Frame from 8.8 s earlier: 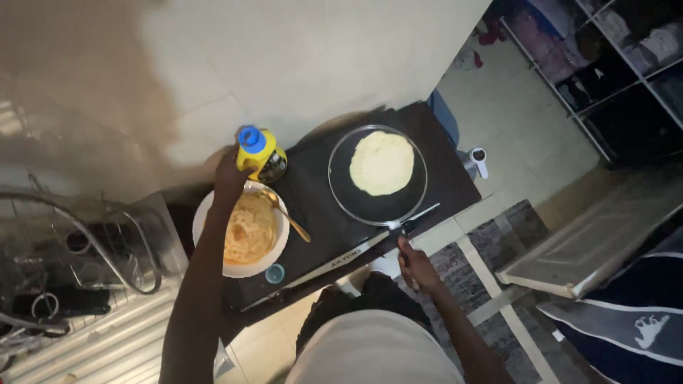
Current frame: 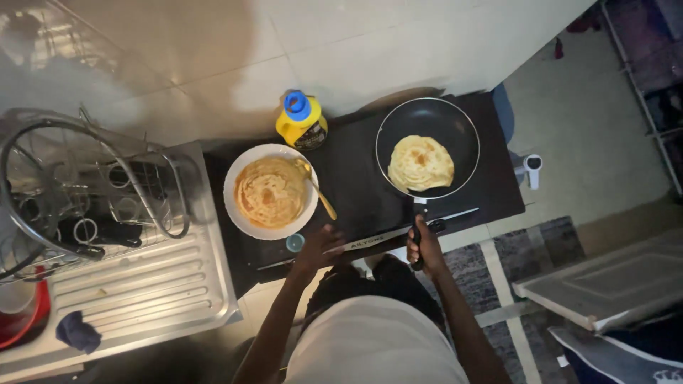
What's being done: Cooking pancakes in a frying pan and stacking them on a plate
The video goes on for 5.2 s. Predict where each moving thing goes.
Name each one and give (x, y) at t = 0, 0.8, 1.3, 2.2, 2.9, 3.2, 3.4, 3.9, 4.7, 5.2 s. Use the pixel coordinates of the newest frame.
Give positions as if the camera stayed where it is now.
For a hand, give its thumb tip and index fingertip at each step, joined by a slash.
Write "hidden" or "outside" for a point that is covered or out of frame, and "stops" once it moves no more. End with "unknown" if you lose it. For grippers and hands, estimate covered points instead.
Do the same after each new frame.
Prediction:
pale pancake: (420, 163) (411, 164) (410, 166) (418, 142) (418, 142) (418, 141) (413, 140) stops
gold spoon: (317, 189) (310, 189) (313, 193) (324, 197) (432, 190) (455, 178) (453, 166) (464, 154) (465, 142) (475, 142)
left hand: (322, 233)/(330, 230) (326, 215)/(331, 210) (323, 215)/(331, 209) (342, 220)/(348, 217) (409, 214)/(411, 215) (413, 169)/(418, 150) (418, 173)/(423, 150) (405, 155)/(414, 134) (413, 158)/(415, 150) (407, 155)/(409, 152)
right hand: (418, 216)/(410, 236) (405, 162)/(400, 139) (406, 171)/(397, 149) (373, 221)/(366, 216) (431, 205)/(430, 197) (471, 176)/(459, 186) (473, 161)/(456, 174) (487, 127)/(476, 144) (484, 127)/(470, 139) (501, 129)/(487, 138)

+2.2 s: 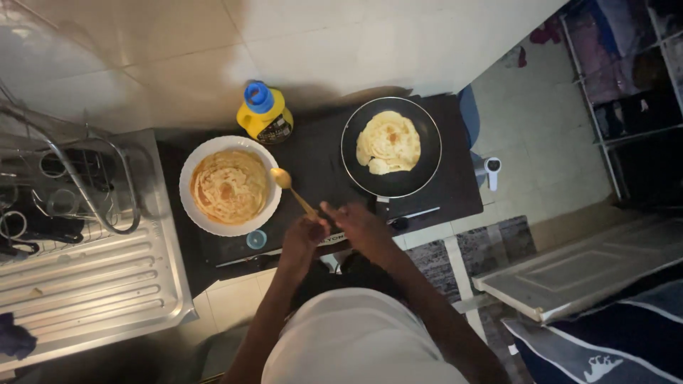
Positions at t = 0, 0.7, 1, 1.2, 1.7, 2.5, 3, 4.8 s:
gold spoon: (295, 193) (401, 191) (424, 180) (423, 169) (434, 157) (435, 146) (445, 146) (409, 170)
left hand: (312, 217)/(318, 214) (378, 214)/(380, 216) (385, 169)/(391, 150) (391, 172)/(396, 150) (379, 154)/(388, 133) (386, 158)/(388, 149) (380, 154)/(382, 151) (299, 271)/(309, 253)
right hand: (341, 220)/(334, 216) (400, 206)/(399, 198) (439, 179)/(427, 188) (442, 165)/(425, 177) (457, 132)/(446, 148) (454, 131)/(440, 143) (470, 134)/(457, 143) (439, 177)/(421, 169)

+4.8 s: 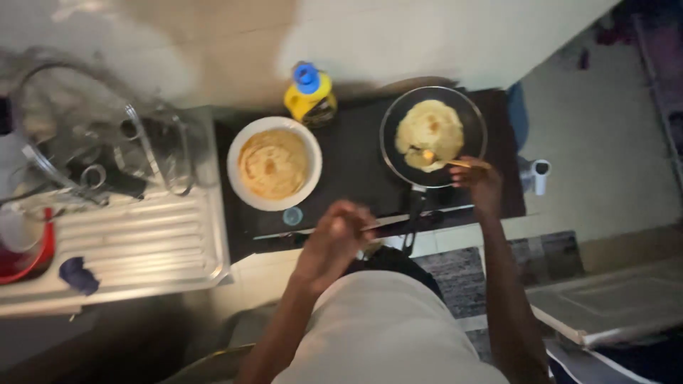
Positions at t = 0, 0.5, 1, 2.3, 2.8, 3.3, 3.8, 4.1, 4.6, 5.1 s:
yellow oil bottle with blue spout: (311, 96) (311, 96) (311, 96) (311, 96) (311, 96) (311, 96) (320, 100) (320, 101) (383, 125) (408, 150)
pale pancake: (430, 134) (430, 134) (430, 134) (438, 139) (439, 146) stops
gold spoon: (451, 162) (477, 182) (476, 168) (326, 221) (345, 197) (405, 172) (495, 201) (498, 212) (489, 177) (501, 186)
left hand: (339, 229)/(349, 215) (518, 272)/(365, 305) outside/(399, 372) (334, 215)/(359, 210) (357, 192)/(379, 186) (411, 159)/(423, 190) (311, 106)/(302, 85) (314, 98)/(306, 84) (373, 123)/(373, 106) (415, 156)/(412, 139)
right hand: (483, 169)/(464, 162) (503, 196)/(495, 186) (483, 188)/(481, 177) (412, 145)/(429, 114) (422, 190)/(416, 169) (437, 182)/(425, 178) (537, 232)/(519, 215) (540, 237)/(520, 223) (529, 198)/(512, 186) (544, 205)/(521, 194)

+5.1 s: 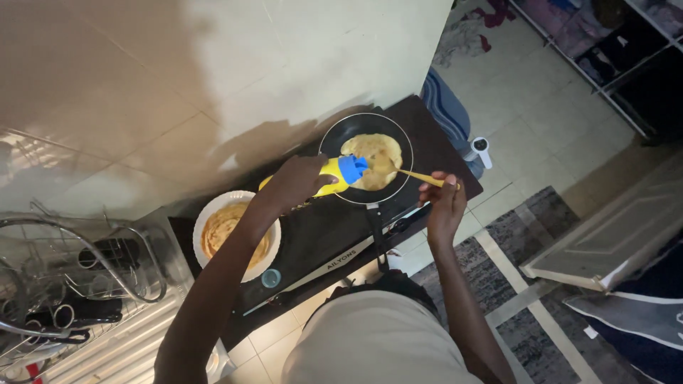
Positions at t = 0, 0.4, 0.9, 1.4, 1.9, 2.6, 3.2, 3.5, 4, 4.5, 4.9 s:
yellow oil bottle with blue spout: (318, 177) (317, 177) (309, 176) (306, 177) (304, 179) (306, 178) (281, 160) (261, 158) (252, 163) (245, 165) (245, 164)
gold spoon: (415, 175) (409, 177) (404, 179) (401, 178) (397, 179) (396, 180) (402, 169) (409, 167) (390, 153) (382, 140) (404, 131)
left hand: (333, 179)/(327, 165) (336, 177)/(331, 162) (334, 178)/(329, 163) (331, 179)/(326, 165) (329, 181)/(324, 168) (331, 180)/(327, 165) (281, 165)/(273, 155) (260, 166)/(252, 157) (243, 167)/(237, 158) (247, 176)/(237, 163) (254, 239)/(237, 220)
right hand: (454, 176)/(434, 174) (446, 179)/(427, 177) (441, 179)/(423, 178) (437, 178)/(419, 178) (432, 178)/(415, 178) (431, 177)/(413, 178) (441, 168)/(425, 168) (446, 167)/(432, 165) (424, 149)/(410, 149) (419, 137)/(405, 138) (445, 131)/(430, 131)

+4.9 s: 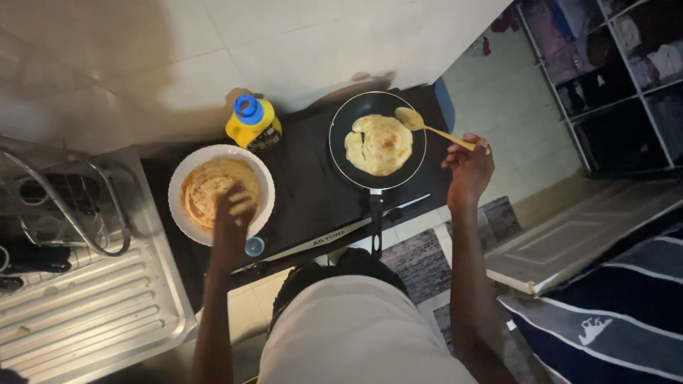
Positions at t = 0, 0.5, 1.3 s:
gold spoon: (440, 132) (431, 113) (463, 170)
left hand: (253, 210)/(236, 185) (305, 269)/(305, 255) (301, 263)/(301, 251)
right hand: (483, 144)/(466, 139) (467, 116)/(450, 114) (510, 178)/(489, 173)

